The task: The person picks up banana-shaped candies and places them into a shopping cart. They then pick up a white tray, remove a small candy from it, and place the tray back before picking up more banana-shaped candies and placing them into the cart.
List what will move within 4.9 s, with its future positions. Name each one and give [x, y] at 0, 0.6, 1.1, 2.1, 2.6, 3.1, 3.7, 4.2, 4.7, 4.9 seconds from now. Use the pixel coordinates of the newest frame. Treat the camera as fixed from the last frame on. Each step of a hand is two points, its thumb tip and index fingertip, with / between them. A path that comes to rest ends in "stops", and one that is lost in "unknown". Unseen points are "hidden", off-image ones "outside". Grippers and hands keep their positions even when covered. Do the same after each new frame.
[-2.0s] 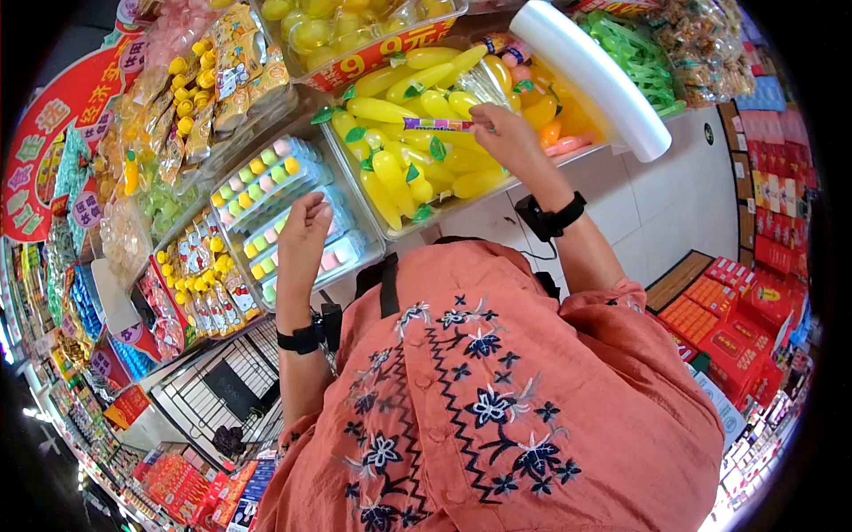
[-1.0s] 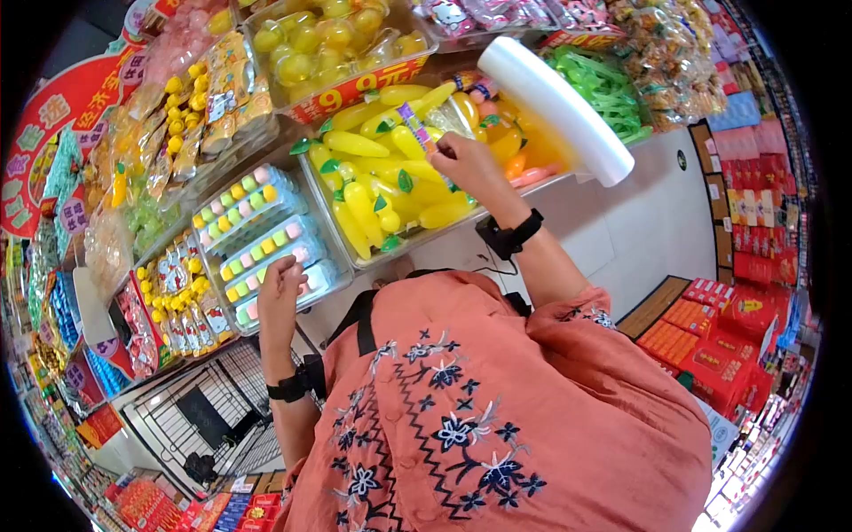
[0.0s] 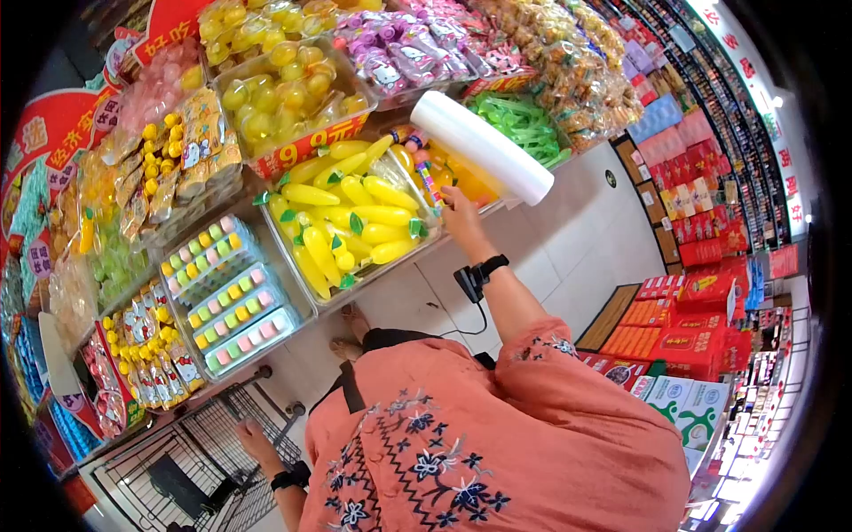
wire shopping cart: [197, 472] [204, 478] [221, 475] [284, 451] [288, 447] [280, 438] stops
small yellow gourd-shaped candy: [343, 255] [343, 255] [343, 255] [343, 255] [343, 255] [330, 232] [383, 216] [454, 192] [462, 182] [465, 178]
left hand: [250, 421]/[249, 420] [264, 430]/[251, 436] [284, 430]/[272, 437] [370, 400]/[358, 395] [385, 388]/[383, 391] [321, 282]/[308, 276] [312, 263]/[305, 257] [321, 232]/[292, 227] [335, 242]/[308, 228] [334, 247]/[302, 241]
right hand: [442, 208]/[440, 188] [440, 208]/[438, 202] [447, 200]/[442, 194] [435, 201]/[427, 194] [417, 216]/[409, 211] [333, 238]/[322, 221] [398, 190]/[391, 189] [457, 167]/[449, 162] [410, 181]/[403, 178] [391, 197]/[384, 192]

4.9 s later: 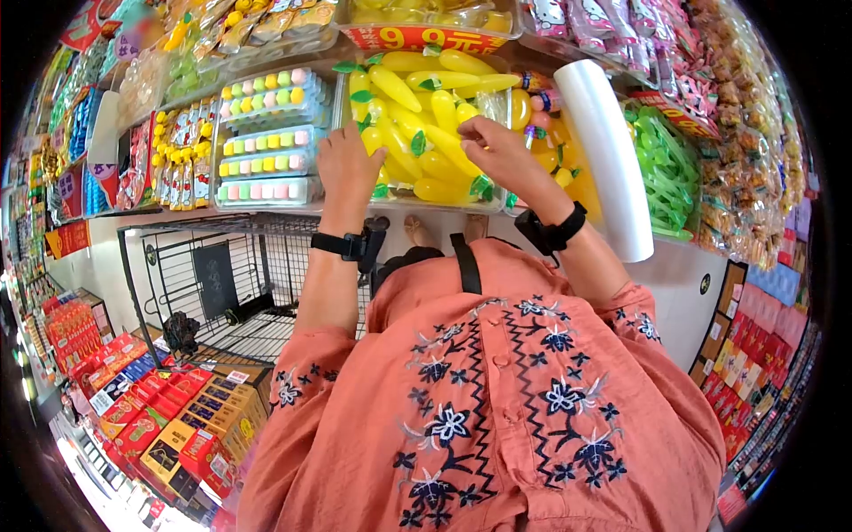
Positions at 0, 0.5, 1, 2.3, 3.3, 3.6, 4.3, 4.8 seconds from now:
bunch of banana-shaped candies: [406, 150] [403, 145] [410, 146] [416, 152] [394, 137] [401, 150] [264, 260] [310, 281]
left hand: [383, 154]/[353, 131] [390, 148]/[350, 128] [392, 166]/[357, 120] [382, 135]/[380, 128] [388, 127]/[377, 113] [397, 157]/[373, 137] [256, 278]/[232, 271] [296, 287]/[289, 287]
right hand: [466, 143]/[465, 132] [414, 133]/[425, 122] [440, 165]/[446, 136] [439, 145]/[430, 140] [387, 117]/[393, 131] [391, 141]/[395, 141] [244, 273]/[257, 246] [286, 284]/[298, 267]

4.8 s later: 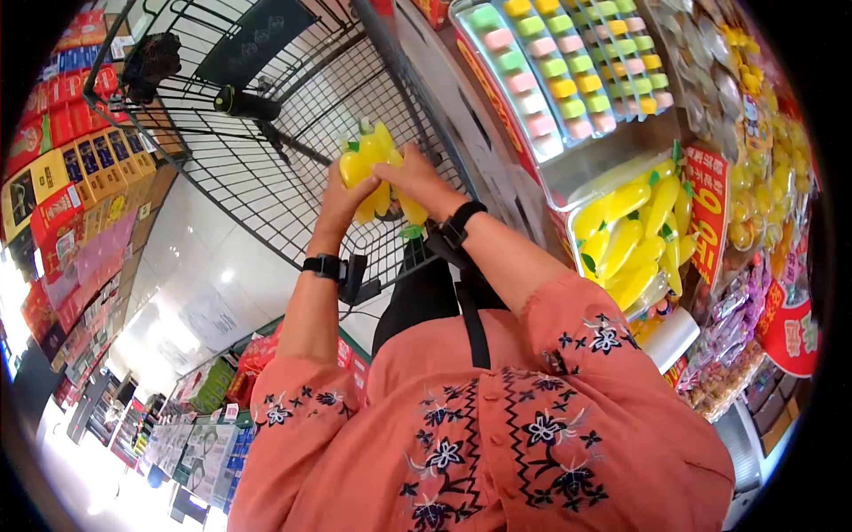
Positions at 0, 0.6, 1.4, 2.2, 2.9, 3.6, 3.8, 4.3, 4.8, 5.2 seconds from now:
bunch of banana-shaped candies: [373, 170] [388, 182] [391, 179] [386, 184] [396, 189] stops
clear silvery candy packet: [655, 289] [655, 289] [655, 289] [655, 289] [655, 289] [655, 289] [655, 289] [650, 285] [649, 317] [650, 336]
left hand: [375, 179]/[353, 158] [393, 198]/[377, 183] [382, 197]/[368, 186] [368, 155]/[359, 147] [389, 192]/[383, 184] [619, 282]/[635, 280] [605, 262]/[609, 262] [604, 258]/[606, 243] [605, 276]/[615, 257] [597, 264]/[607, 244]
right hand: [375, 168]/[395, 156] [397, 192]/[405, 180] [406, 189]/[407, 184] [532, 278]/[513, 266] [533, 279]/[515, 267] [648, 310]/[654, 300] [651, 317]/[659, 308] [657, 311]/[671, 310] [664, 353]/[673, 349] [660, 366]/[674, 362]

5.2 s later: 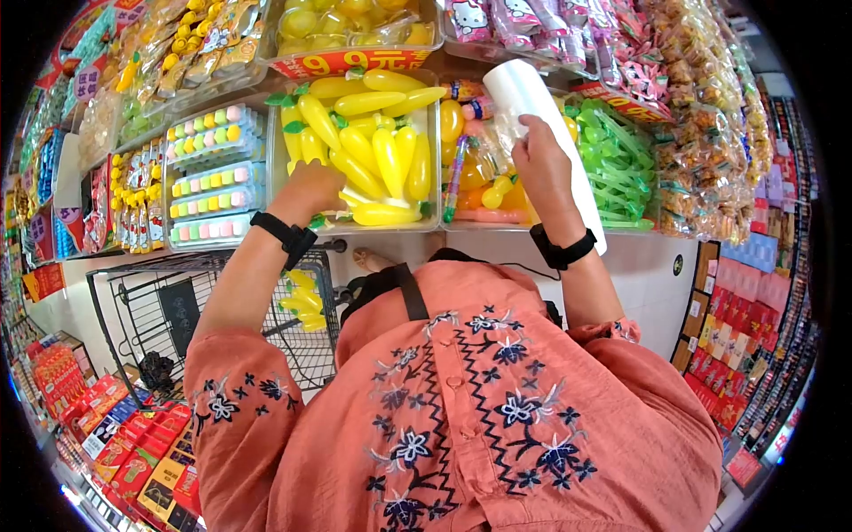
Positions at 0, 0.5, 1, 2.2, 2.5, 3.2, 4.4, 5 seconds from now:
clear silvery candy packet: [499, 140] [479, 150] stops
bunch of banana-shaped candies: [373, 162] [362, 164] [362, 159] [332, 179] [242, 294] [296, 335] [283, 320] [283, 320]
left hand: [341, 208]/[334, 190] [309, 189]/[287, 179] [332, 157]/[338, 170] [308, 199]/[298, 174] [233, 302]/[230, 290] [280, 339]/[285, 336] [232, 316]/[231, 312] [319, 111]/[287, 117]
right hand: [519, 143]/[524, 118] [414, 143]/[422, 125] [386, 133]/[407, 109] [301, 175]/[319, 159] [220, 292]/[225, 269] [288, 334]/[297, 325] [257, 298]/[264, 298] [387, 107]/[390, 80]

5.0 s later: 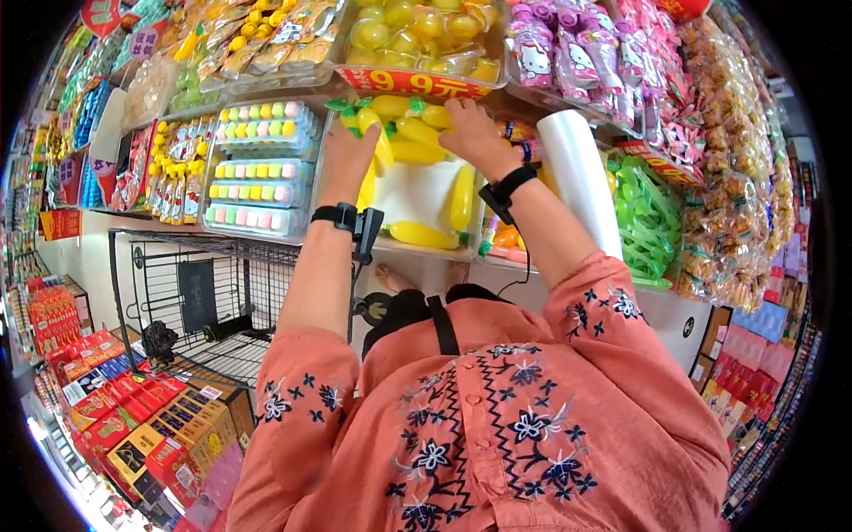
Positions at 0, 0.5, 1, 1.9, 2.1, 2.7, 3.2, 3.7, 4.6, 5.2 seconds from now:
bunch of banana-shaped candies: [403, 136] [408, 154] [413, 160] [407, 165] [402, 157] [402, 166] [298, 240] [281, 315] [320, 282] [316, 282]
left hand: [378, 126]/[345, 125] [389, 130]/[355, 124] [395, 143]/[389, 137] [401, 149]/[383, 140] [400, 146]/[378, 134] [385, 159]/[364, 143] [279, 257]/[257, 230] [257, 318]/[262, 308] [317, 282]/[311, 288] [334, 300]/[318, 302]
right hand: [445, 135]/[450, 109] [424, 144]/[438, 118] [418, 142]/[444, 115] [407, 140]/[413, 134] [414, 134]/[413, 127] [405, 142]/[400, 141] [289, 221]/[293, 207] [267, 303]/[273, 294] [320, 285]/[330, 271] [315, 305]/[326, 294]

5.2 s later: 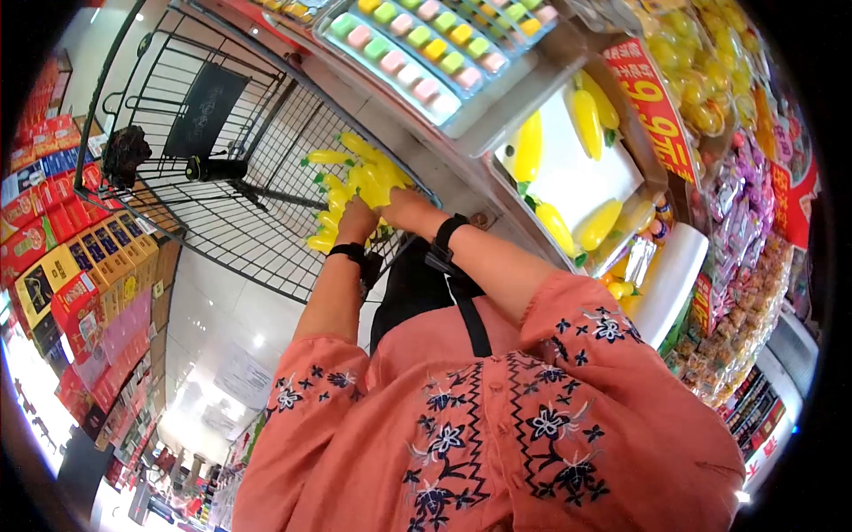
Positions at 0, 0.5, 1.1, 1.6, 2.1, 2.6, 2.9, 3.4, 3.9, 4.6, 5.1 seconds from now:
bunch of banana-shaped candies: [377, 180] [386, 223] stops
bunch of banana-shaped candies: [570, 170] [570, 170] [583, 178] [577, 175] [567, 171] [566, 182] [569, 202] [571, 204] [578, 204] [498, 203] [342, 224]
left hand: [382, 209]/[357, 198] [445, 161]/[435, 154] [584, 174]/[591, 141] [593, 132]/[610, 107] [577, 151]/[590, 110] [600, 192]/[567, 152] [613, 208]/[581, 191] [603, 202]/[584, 191] [604, 205]/[596, 193] [516, 230]/[505, 168] [337, 236]/[339, 219]
right hand: [378, 211]/[392, 203] [544, 228]/[525, 221] [618, 217]/[618, 208] [603, 229]/[620, 209] [588, 220]/[611, 204] [602, 194]/[585, 185] [597, 200]/[578, 199] [605, 210]/[581, 200] [602, 224]/[584, 202] [543, 282]/[511, 200] [357, 234]/[356, 214]

